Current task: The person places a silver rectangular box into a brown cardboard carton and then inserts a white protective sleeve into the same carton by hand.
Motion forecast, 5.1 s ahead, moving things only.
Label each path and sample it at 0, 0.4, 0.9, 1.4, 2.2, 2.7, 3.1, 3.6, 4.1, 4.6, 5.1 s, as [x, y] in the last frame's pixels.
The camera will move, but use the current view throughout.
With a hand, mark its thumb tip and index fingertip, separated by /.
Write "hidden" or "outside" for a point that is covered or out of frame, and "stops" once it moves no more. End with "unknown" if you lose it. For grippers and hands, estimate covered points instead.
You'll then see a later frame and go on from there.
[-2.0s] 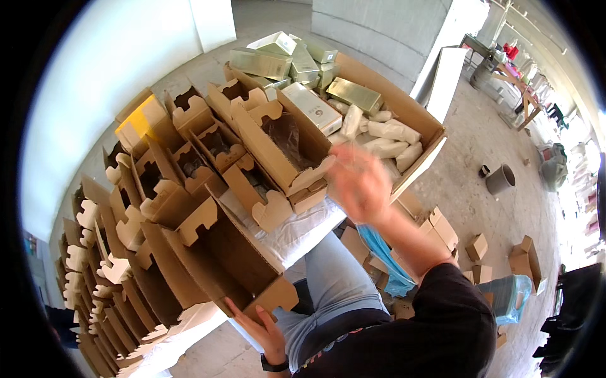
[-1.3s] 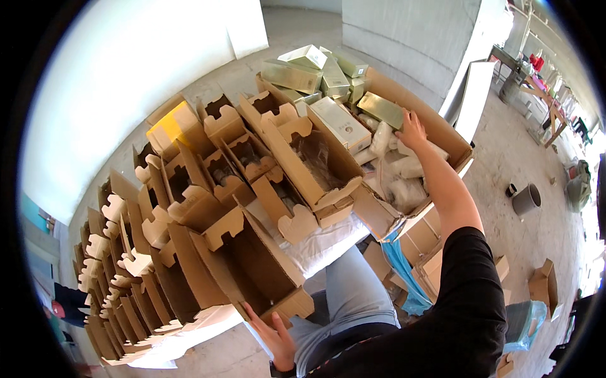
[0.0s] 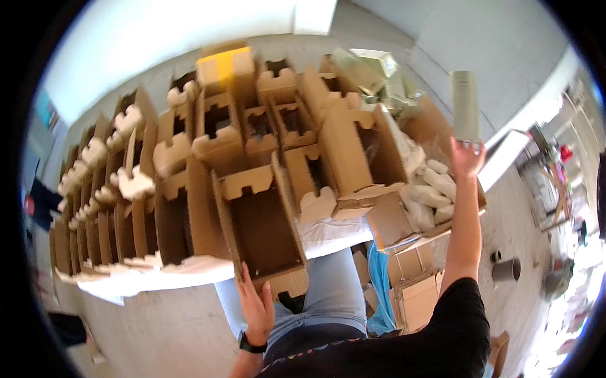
brown cardboard carton: [260, 227] [265, 235] [266, 226] [266, 226] [265, 229] [272, 229] [272, 232] [276, 232] [270, 232] [268, 226] [268, 225]
shiny gold-silver rectangular box: [465, 109] [338, 214] [250, 253] [250, 230] [251, 226] [256, 241] [258, 241] [268, 238] [267, 239] [266, 233] [266, 231]
left hand: [266, 286]/[243, 266] [271, 288]/[246, 268] [270, 289]/[248, 267] [271, 287]/[245, 267] [270, 288]/[243, 268] [275, 296]/[262, 274] [238, 274]/[232, 253] [250, 260]/[241, 242] unknown
right hand: [479, 140]/[468, 128] [442, 223]/[419, 174] [262, 271]/[270, 246] [251, 247]/[268, 232] [253, 253]/[267, 234] [308, 256]/[316, 233] [307, 261]/[311, 245] [307, 261]/[311, 246] [312, 283]/[314, 248] [297, 272]/[307, 244] [297, 270]/[306, 245]

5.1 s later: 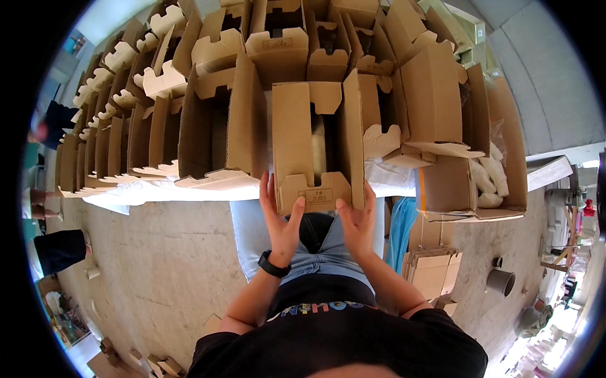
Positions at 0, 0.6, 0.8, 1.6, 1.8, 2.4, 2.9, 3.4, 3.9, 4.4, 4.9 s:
brown cardboard carton: [317, 144] [312, 146] [308, 142] [299, 177] [278, 164] hidden outside outside stops
brown cardboard carton: [170, 17] [170, 17] [170, 17] [170, 17] [170, 17] [170, 17] [170, 17] [170, 9] [167, 11] outside outside
left hand: [300, 198]/[267, 175] [334, 215]/[284, 197] [338, 204]/[289, 192] [317, 271]/[283, 255] [293, 315]/[223, 294] unknown
right hand: [338, 203]/[355, 177] [333, 216]/[340, 181] [326, 216]/[337, 180] [409, 198]/[380, 198] [363, 185]/[349, 194] [321, 191]/[332, 197] [321, 198]/[331, 200] [322, 194]/[332, 197] [325, 195]/[334, 198] [324, 189]/[332, 193] [335, 159]/[319, 143]

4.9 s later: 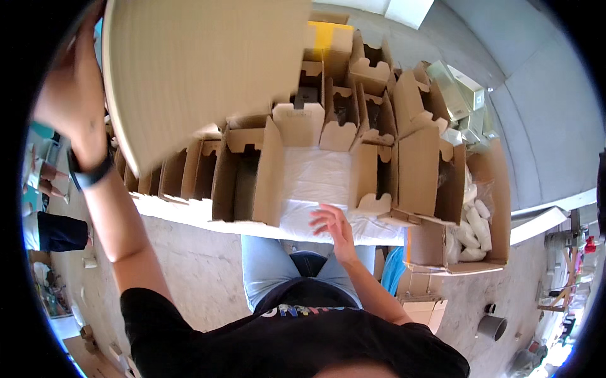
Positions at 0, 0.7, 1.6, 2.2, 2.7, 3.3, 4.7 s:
brown cardboard carton: [199, 71] [298, 185] [305, 204] [322, 192] [319, 189] [312, 186] [301, 184]
right hand: [332, 220]/[322, 204] [375, 206]/[357, 184] [320, 255]/[342, 218] [357, 231]/[356, 204] [363, 223]/[365, 199] [358, 222]/[363, 201] outside

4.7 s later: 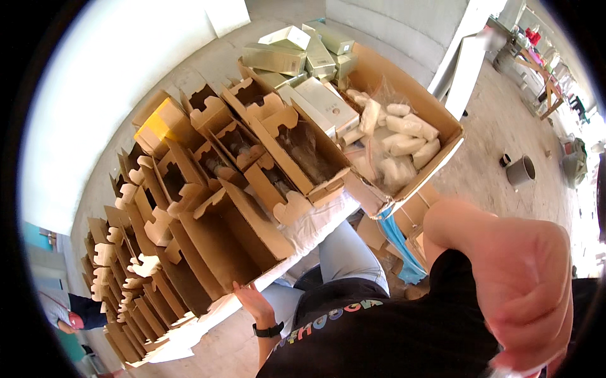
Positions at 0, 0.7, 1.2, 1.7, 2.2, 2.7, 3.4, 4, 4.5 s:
brown cardboard carton: [234, 239] [234, 239] [234, 237] [236, 237] [236, 239] [242, 233] [234, 220] [245, 228] [242, 227]
silver-white rectangular box: [327, 106] [326, 104] [362, 60] [342, 101] [334, 109] [339, 100] [192, 300] [209, 254] [212, 252]
left hand: [231, 286]/[232, 275] [232, 286]/[233, 277] [234, 284]/[235, 274] [233, 285]/[229, 275] [233, 286]/[232, 275] [240, 279]/[242, 272] [246, 274]/[247, 262] [253, 273]/[248, 261] [252, 274]/[249, 263]
right hand: [509, 368]/[504, 368] [346, 115]/[354, 111] [394, 86]/[380, 81] [371, 98]/[363, 100] [345, 137]/[354, 103] [364, 106]/[366, 92] [244, 256]/[246, 230] [231, 252]/[238, 239] [234, 255]/[244, 236]

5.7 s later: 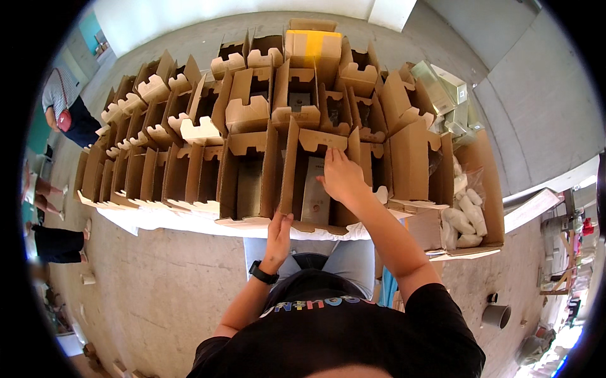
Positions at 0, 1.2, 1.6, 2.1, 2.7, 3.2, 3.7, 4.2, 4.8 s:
brown cardboard carton: [319, 180] [321, 182] [321, 181] [320, 181] [319, 182] [315, 183] [315, 180] [304, 205] [142, 115]
left hand: [289, 216]/[290, 202] [296, 221]/[297, 205] [300, 223]/[298, 205] [300, 222]/[287, 201] [300, 220]/[287, 200] [323, 238]/[292, 216] [332, 230]/[310, 207] [313, 270]/[291, 241] [100, 193]/[96, 174]
right hand: [320, 179]/[332, 151] [322, 180]/[322, 162] [317, 256]/[311, 238] [319, 247]/[316, 225] [349, 227]/[357, 210] [331, 224]/[342, 206] [331, 224]/[337, 209] [373, 235]/[365, 237] [322, 224]/[321, 229]

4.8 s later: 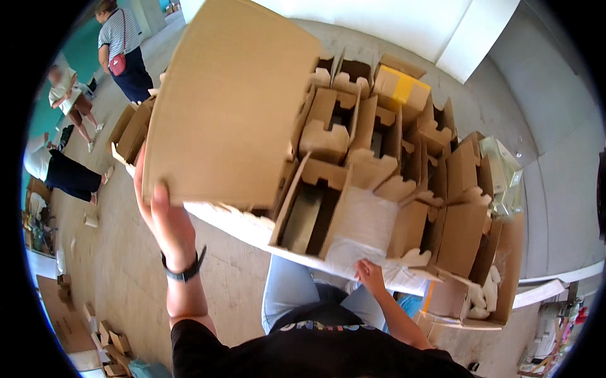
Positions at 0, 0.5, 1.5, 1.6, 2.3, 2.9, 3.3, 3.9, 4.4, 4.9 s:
brown cardboard carton: [229, 109] [272, 34] [283, 67] stops
narrow brown cardboard carton: [258, 70] [258, 70] [258, 70] [258, 70] [258, 70] [259, 67] [256, 61] [279, 44] [395, 235] [373, 270]
left hand: [155, 183]/[150, 150] [280, 47]/[262, 33] [291, 79]/[285, 75] [286, 75]/[281, 73] [251, 86]/[253, 83] [261, 79]/[260, 77] [254, 57]/[253, 55] [249, 39]/[226, 7] [382, 256]/[397, 253] [358, 303]/[364, 298]
right hand: [357, 265]/[354, 268] [358, 269]/[356, 279] [360, 268]/[358, 278] [360, 268]/[358, 277] [361, 265]/[361, 275] [363, 266]/[361, 277] [361, 269]/[360, 279] [355, 258]/[354, 269] [372, 280]/[363, 287] [383, 297]/[377, 294]

